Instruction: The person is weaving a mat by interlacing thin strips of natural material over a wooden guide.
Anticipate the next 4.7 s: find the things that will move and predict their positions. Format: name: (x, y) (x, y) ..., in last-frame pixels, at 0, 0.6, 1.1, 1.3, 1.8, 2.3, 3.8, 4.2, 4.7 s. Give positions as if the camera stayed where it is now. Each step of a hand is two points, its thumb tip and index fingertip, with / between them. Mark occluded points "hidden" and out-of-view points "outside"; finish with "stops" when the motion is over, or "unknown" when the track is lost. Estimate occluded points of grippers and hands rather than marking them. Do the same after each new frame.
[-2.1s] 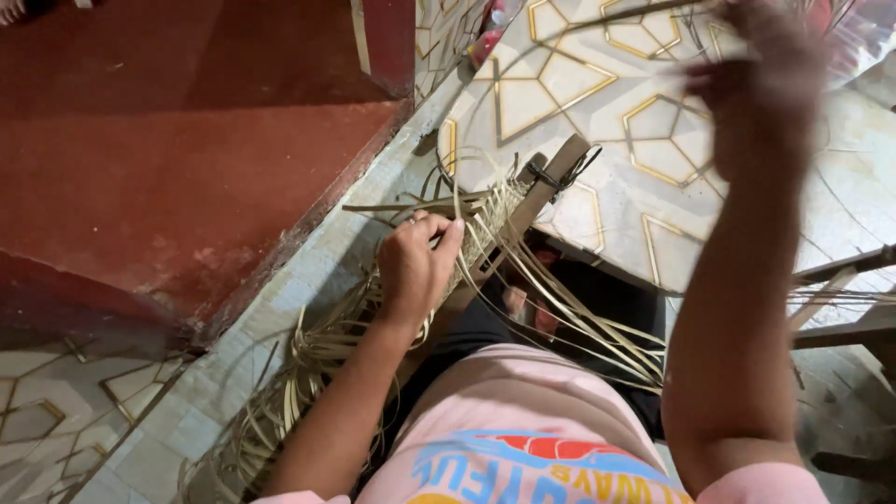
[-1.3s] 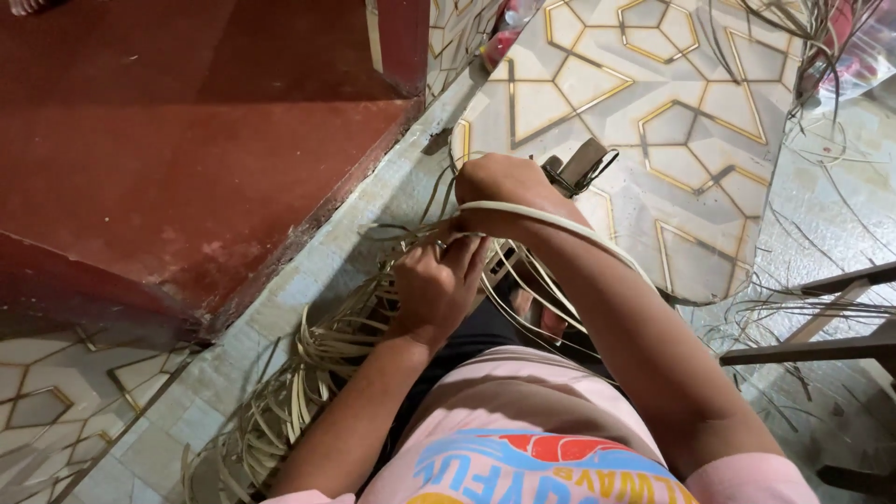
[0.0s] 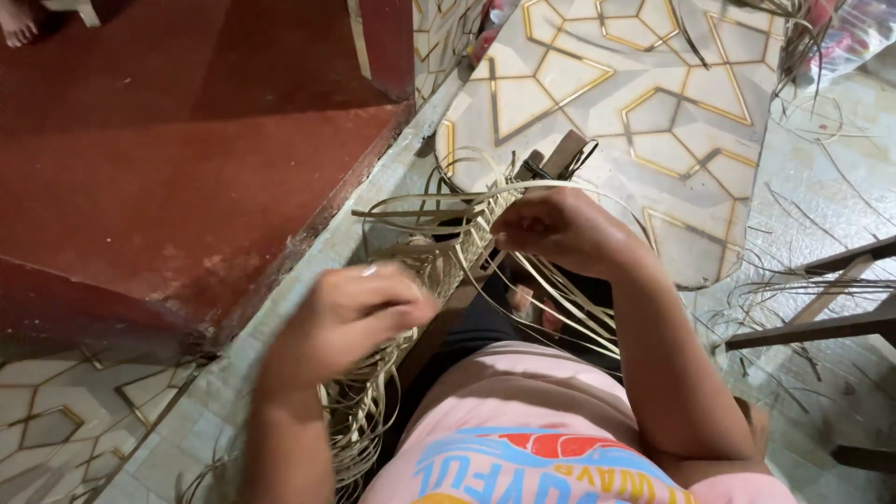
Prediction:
woven palm-strip mat with loose strands: (441, 273) (429, 271) (416, 281) (415, 280) (419, 278) (437, 293) (442, 287) (457, 278) (449, 278)
left hand: (426, 299)/(429, 311) (393, 213)/(392, 213) (362, 208)/(358, 204) (371, 207)/(368, 202) (315, 230)/(303, 217) (445, 232)/(456, 237) (474, 234)/(464, 233) (468, 232)/(468, 232) (474, 224)/(468, 224)
right hand: (499, 242)/(494, 232) (493, 248)/(489, 227) (493, 255)/(491, 245) (494, 257)/(491, 248) (495, 252)/(493, 235) (468, 225)/(468, 206) (490, 276)/(487, 270) (498, 244)/(502, 249) (531, 210)/(526, 208)

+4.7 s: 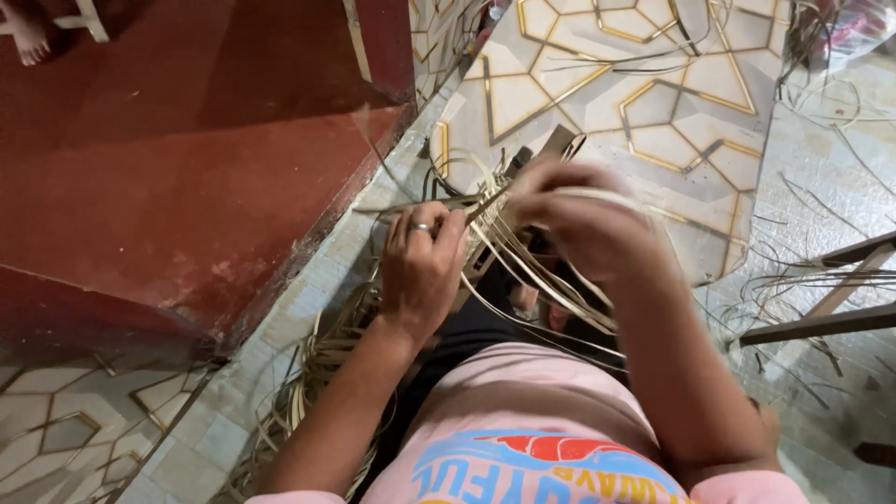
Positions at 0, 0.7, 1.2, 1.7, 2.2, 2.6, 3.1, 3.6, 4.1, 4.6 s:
woven palm-strip mat with loose strands: (437, 277) (437, 276) (417, 283) (409, 283) (413, 280) (415, 281) (417, 277) (429, 277) stops
left hand: (463, 222)/(456, 222) (447, 218)/(448, 220) (452, 224)/(452, 232) (454, 221)/(456, 226) (456, 224)/(459, 232) (455, 224)/(460, 227) (454, 211)/(447, 221) (445, 228)/(435, 209) (456, 215)/(451, 224) (440, 217)/(455, 216)
right hand: (515, 206)/(512, 204) (627, 132)/(739, 61) (462, 190)/(452, 188) (448, 209)/(441, 212) (449, 213)/(448, 216) (443, 192)/(441, 188) (449, 194)/(449, 188) (446, 217)/(442, 214) (461, 200)/(456, 204) (479, 187)/(485, 183)

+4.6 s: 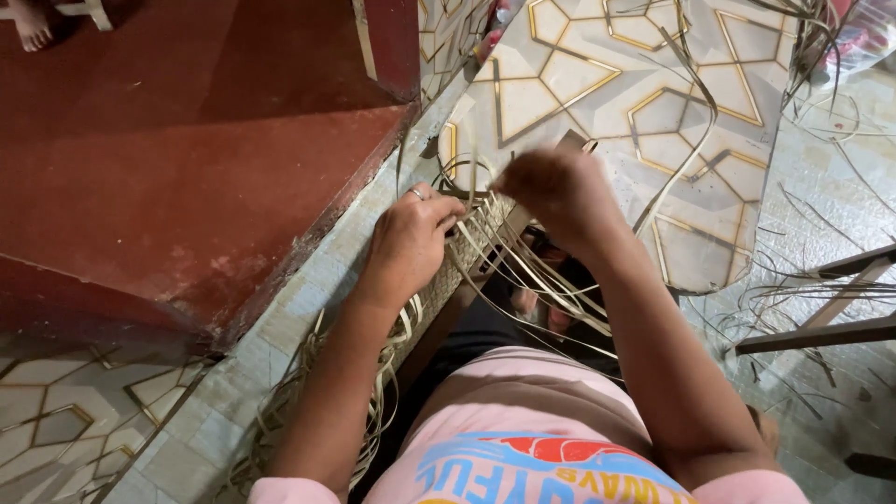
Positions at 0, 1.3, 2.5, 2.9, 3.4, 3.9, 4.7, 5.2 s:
woven palm-strip mat with loose strands: (444, 283) (446, 282) (448, 286) (442, 289) (438, 285) (443, 290) (423, 287) (433, 284)
left hand: (450, 221)/(465, 220) (447, 224)/(457, 232) (473, 218)/(475, 217) (479, 220)/(475, 219) (470, 232)/(473, 228) (461, 207)/(456, 226) (486, 227)/(477, 246) (467, 208)/(462, 219)
right hand: (491, 193)/(497, 188) (465, 216)/(471, 206) (540, 211)/(579, 153) (496, 248)/(504, 249) (496, 206)/(506, 203) (554, 214)/(585, 185) (471, 205)/(470, 210) (474, 211)/(474, 208)

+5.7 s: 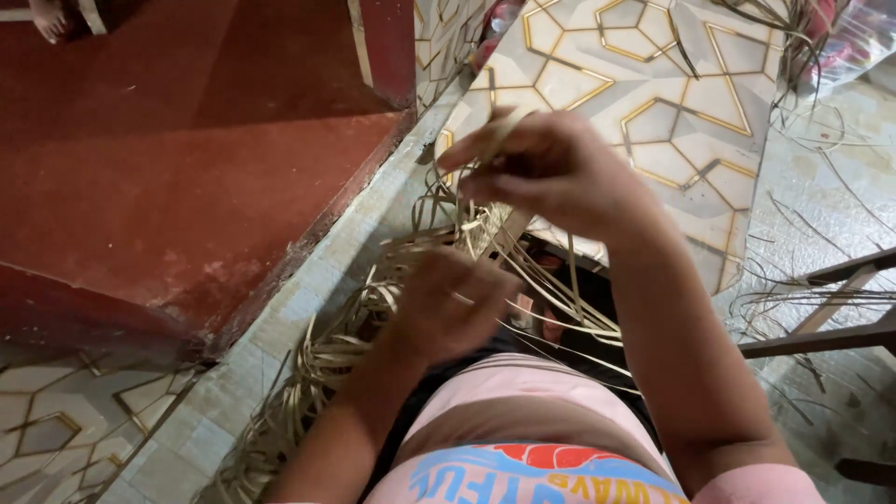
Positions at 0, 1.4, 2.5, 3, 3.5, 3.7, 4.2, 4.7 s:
woven palm-strip mat with loose strands: (420, 273) (425, 279) (435, 292) stops
left hand: (467, 259)/(472, 255) outside/(3, 202) (432, 218)/(446, 226) (428, 229)/(443, 240) (426, 220)/(451, 231) (430, 219)/(450, 222) (441, 230)/(452, 221) (424, 235)/(437, 254)
right hand: (463, 197)/(444, 171) (498, 204)/(494, 182) (466, 207)/(463, 196) (465, 214)/(462, 210) (468, 212)/(466, 211) (466, 214)/(464, 212) (468, 212)/(465, 209) (469, 223)/(467, 219)

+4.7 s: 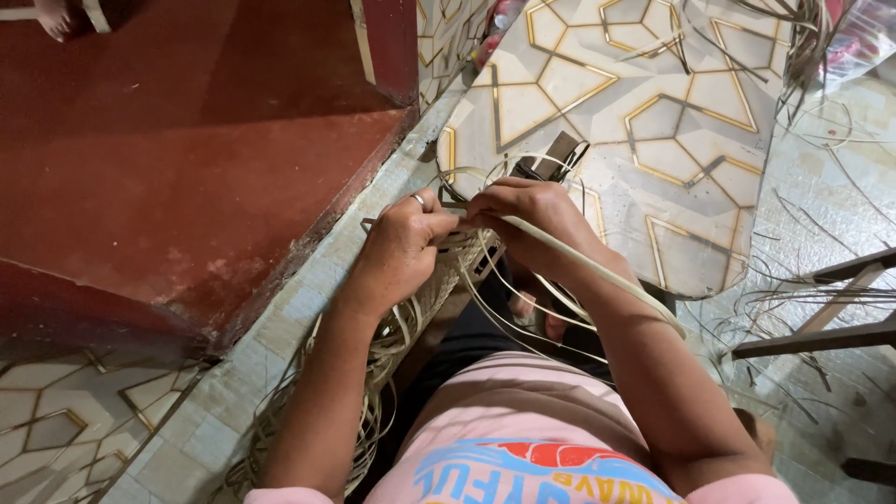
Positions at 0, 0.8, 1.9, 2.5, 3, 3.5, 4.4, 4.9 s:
left hand: (428, 232)/(441, 251) (455, 237)/(468, 222) (461, 219)/(461, 219) (473, 221)/(476, 209) (471, 215)/(477, 210) (479, 216)/(469, 217) (469, 204)/(459, 217) (482, 214)/(468, 215)
right hand: (473, 220)/(471, 216) (471, 218)/(467, 217) (477, 246)/(486, 251) (475, 202)/(488, 184) (483, 252)/(486, 249) (494, 233)/(495, 236) (612, 291)/(636, 295) (526, 266)/(496, 219)

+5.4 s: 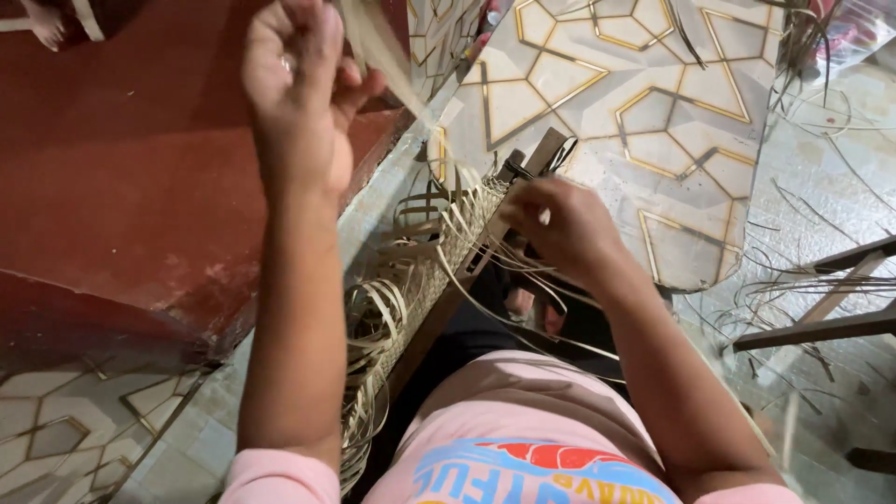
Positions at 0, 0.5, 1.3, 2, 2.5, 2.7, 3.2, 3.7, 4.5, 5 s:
left hand: (333, 26)/(329, 35) (429, 218)/(434, 212) (423, 230)/(423, 226) (459, 223)/(441, 223) (450, 225)/(445, 236) (437, 224)/(445, 215) (459, 194)/(456, 170) (318, 189)/(283, 159) (424, 210)/(432, 205) (432, 220)/(440, 211)
right hand: (514, 217)/(518, 220) (441, 215)/(449, 211) (446, 213)/(444, 210) (451, 181)/(436, 186) (452, 189)/(425, 179) (461, 183)/(441, 168) (464, 195)/(461, 187) (439, 192)/(430, 190) (444, 209)/(447, 206) (469, 198)/(452, 204)

